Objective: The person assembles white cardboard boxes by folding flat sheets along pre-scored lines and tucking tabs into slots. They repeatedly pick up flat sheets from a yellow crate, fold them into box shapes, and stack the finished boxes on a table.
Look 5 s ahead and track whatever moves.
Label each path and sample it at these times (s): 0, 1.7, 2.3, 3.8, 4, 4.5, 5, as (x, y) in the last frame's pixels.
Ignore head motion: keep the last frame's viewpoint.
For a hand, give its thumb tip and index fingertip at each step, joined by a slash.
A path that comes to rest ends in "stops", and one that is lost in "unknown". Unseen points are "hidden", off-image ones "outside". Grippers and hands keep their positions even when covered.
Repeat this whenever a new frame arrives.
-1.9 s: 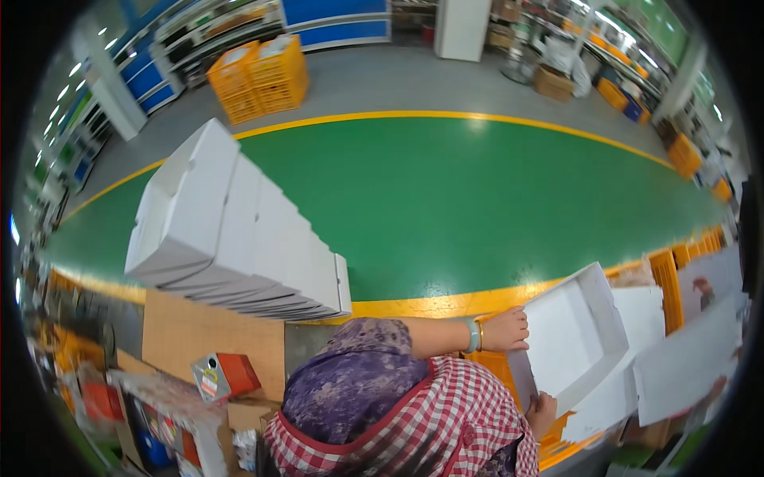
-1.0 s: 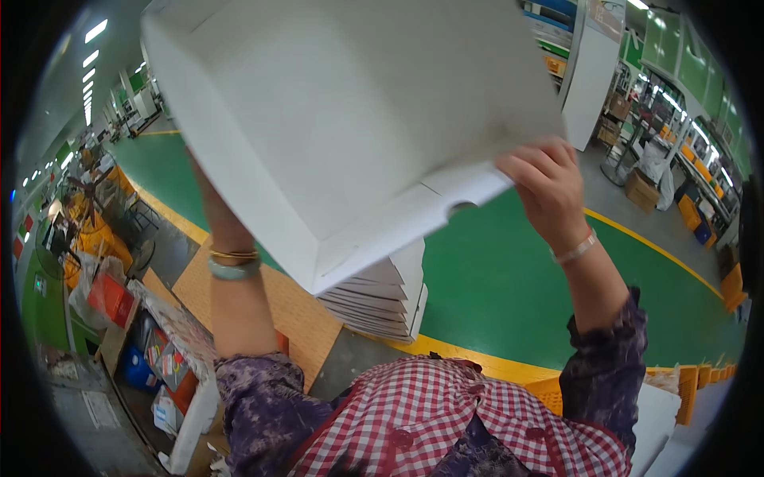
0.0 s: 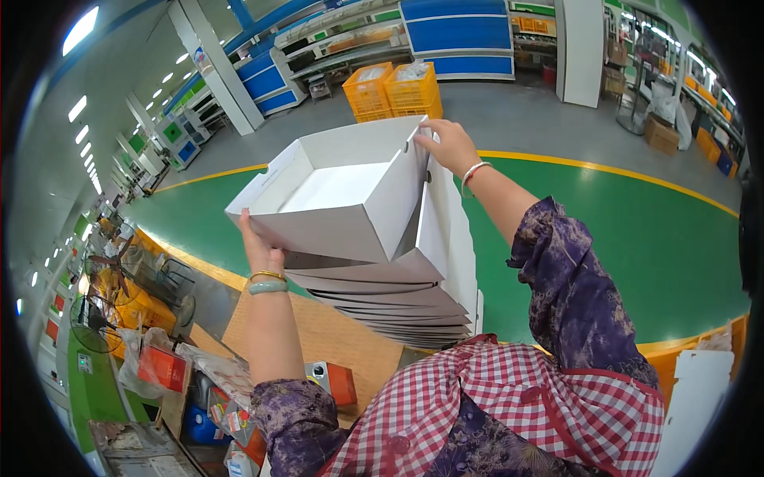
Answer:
white cardboard box: (334, 194) (366, 195) (373, 193) hidden hidden hidden hidden
left hand: (243, 207)/(260, 209) (248, 210)/(265, 205) (248, 216)/(257, 208) (671, 325)/(669, 321) (667, 319)/(673, 308) (681, 332)/(691, 324) (710, 306)/(711, 310)
right hand: (419, 139)/(424, 125) (467, 151)/(461, 152) (461, 152)/(456, 155) (639, 466)/(637, 464) (660, 470)/(657, 471) unknown

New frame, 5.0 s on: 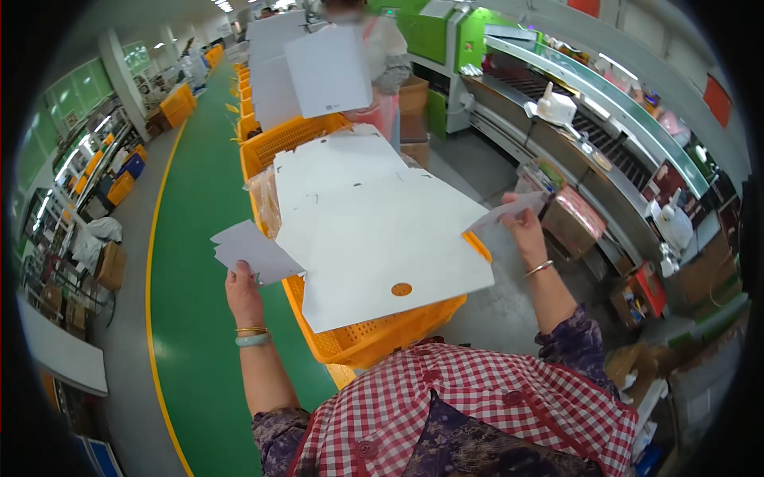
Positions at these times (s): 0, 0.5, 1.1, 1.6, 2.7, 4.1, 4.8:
white foldable cardboard box blank: (376, 233) (414, 262) (441, 279) (447, 287) (457, 303) (447, 276) (420, 283)
left hand: (235, 264)/(240, 254) (334, 247)/(329, 240) (396, 287)/(384, 279) (408, 302)/(395, 296) (442, 319)/(436, 313) (371, 366)/(363, 347) (349, 365)/(341, 350)
right hand: (500, 216)/(506, 196) (458, 217)/(453, 206) (464, 235)/(464, 220) (487, 237)/(489, 224) (488, 279)/(490, 267) (525, 302)/(522, 289) (504, 291)/(495, 279)

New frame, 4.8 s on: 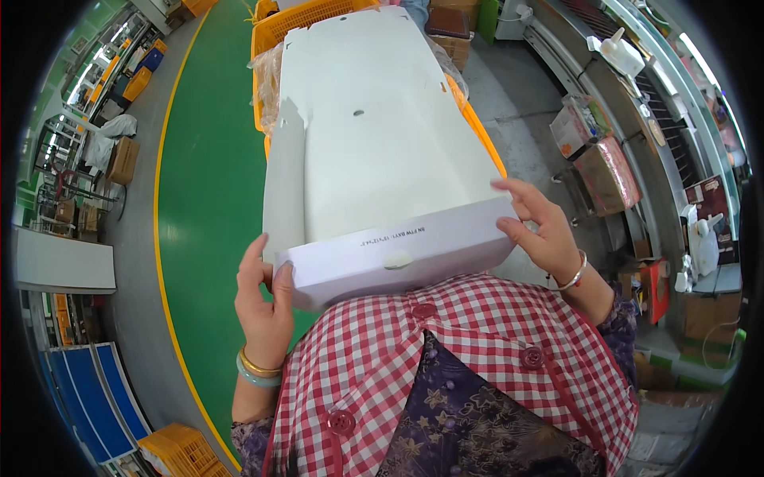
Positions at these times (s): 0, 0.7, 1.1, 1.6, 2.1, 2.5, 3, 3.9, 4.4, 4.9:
white foldable cardboard box blank: (376, 185) (354, 186) (333, 159) (331, 153) (329, 154) (331, 153) (332, 147) (345, 152) (347, 157) (344, 151)
left hand: (282, 271)/(276, 251) (311, 313)/(301, 310) (324, 269)/(319, 270) (358, 243)/(345, 242) (357, 242)/(342, 242) (354, 245)/(337, 242) (336, 249)/(317, 246) (320, 264)/(308, 257) (310, 271)/(308, 263) (315, 275)/(314, 266)
right hand: (503, 227)/(496, 206) (473, 252)/(473, 252) (421, 230)/(424, 228) (404, 226)/(405, 216) (400, 226)/(404, 211) (402, 222)/(414, 211) (398, 221)/(409, 211) (400, 236)/(412, 223) (403, 235)/(415, 223) (410, 236)/(418, 229)

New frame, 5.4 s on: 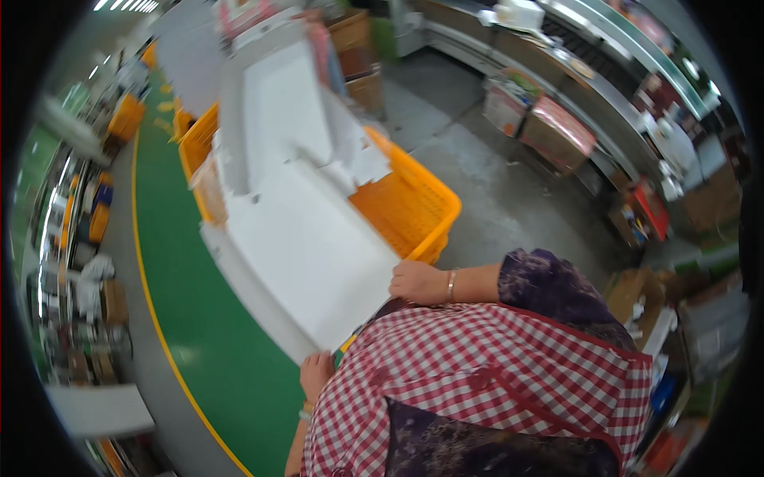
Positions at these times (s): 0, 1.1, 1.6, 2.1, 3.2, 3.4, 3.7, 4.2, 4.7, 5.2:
white foldable cardboard box blank: (304, 256) (297, 264) (255, 318) (132, 340) (271, 391) (299, 390) (332, 435) (318, 438) (327, 422) (348, 426)
left hand: (334, 360)/(330, 355) (344, 218)/(334, 225) (227, 277)/(224, 268) (146, 462)/(141, 440) (205, 402)/(197, 388) (247, 390)/(241, 373) (264, 421)/(258, 403) (254, 425)/(257, 411) (278, 408)/(281, 393) (289, 395)/(289, 389)
right hand: (400, 297)/(400, 295) (385, 329)/(384, 325) (371, 285)/(363, 276) (230, 138)/(215, 112) (294, 297)/(280, 259) (309, 334)/(294, 301) (346, 393)/(318, 359) (271, 346)/(268, 329) (289, 348)/(286, 328) (321, 365)/(314, 344)

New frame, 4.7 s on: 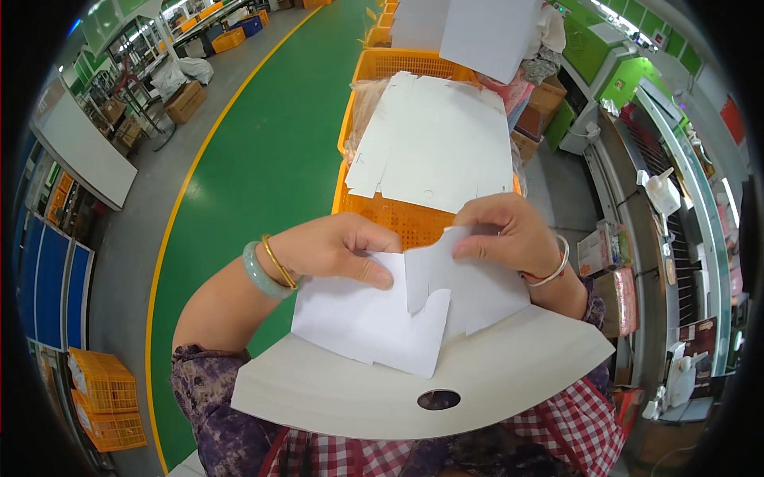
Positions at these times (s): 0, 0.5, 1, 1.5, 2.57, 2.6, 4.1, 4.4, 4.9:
white foldable cardboard box blank: (415, 328) (420, 343) (426, 348) (427, 334) (401, 313) (400, 314) (400, 253) (398, 255) (389, 251)
left hand: (387, 288)/(393, 281) (399, 287)/(395, 284) (410, 288)/(405, 285) (406, 281)/(400, 278) (333, 311)/(323, 247) (332, 311)/(321, 246) (311, 324)/(313, 321) (319, 292)/(318, 280) (337, 338)/(323, 331)
right hand: (457, 255)/(458, 243) (457, 285)/(459, 268) (468, 291)/(472, 276) (463, 297)/(469, 285) (474, 290)/(478, 249) (473, 289)/(478, 249) (500, 320)/(497, 313) (488, 286)/(481, 278) (474, 316)/(482, 315)

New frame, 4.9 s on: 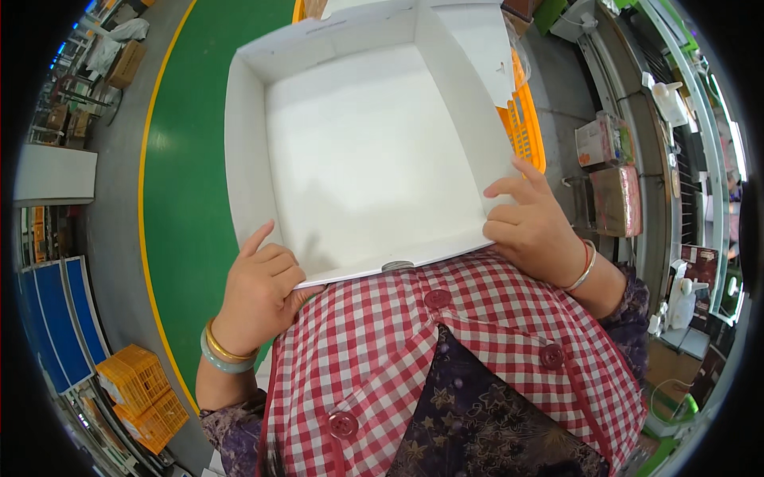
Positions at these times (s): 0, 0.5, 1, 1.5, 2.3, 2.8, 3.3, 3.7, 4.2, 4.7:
white foldable cardboard box blank: (364, 155) (369, 104) (349, 108) (344, 107) (352, 105) (354, 104) (355, 99) (357, 98) (356, 111) (357, 111)
left hand: (317, 287)/(296, 283) (322, 210)/(311, 208) (329, 212)/(316, 212) (332, 207)/(317, 208) (337, 206)/(321, 205) (345, 208)/(321, 200) (338, 204)/(322, 201) (332, 206)/(320, 208) (355, 214)/(347, 213) (363, 211)/(350, 210)
right hand: (494, 234)/(504, 234) (450, 195)/(454, 191) (412, 195)/(415, 179) (408, 187)/(419, 170) (421, 183)/(432, 177) (421, 183)/(433, 178) (424, 180)/(434, 176) (421, 183)/(430, 179) (413, 199)/(421, 195) (415, 196)/(419, 193)

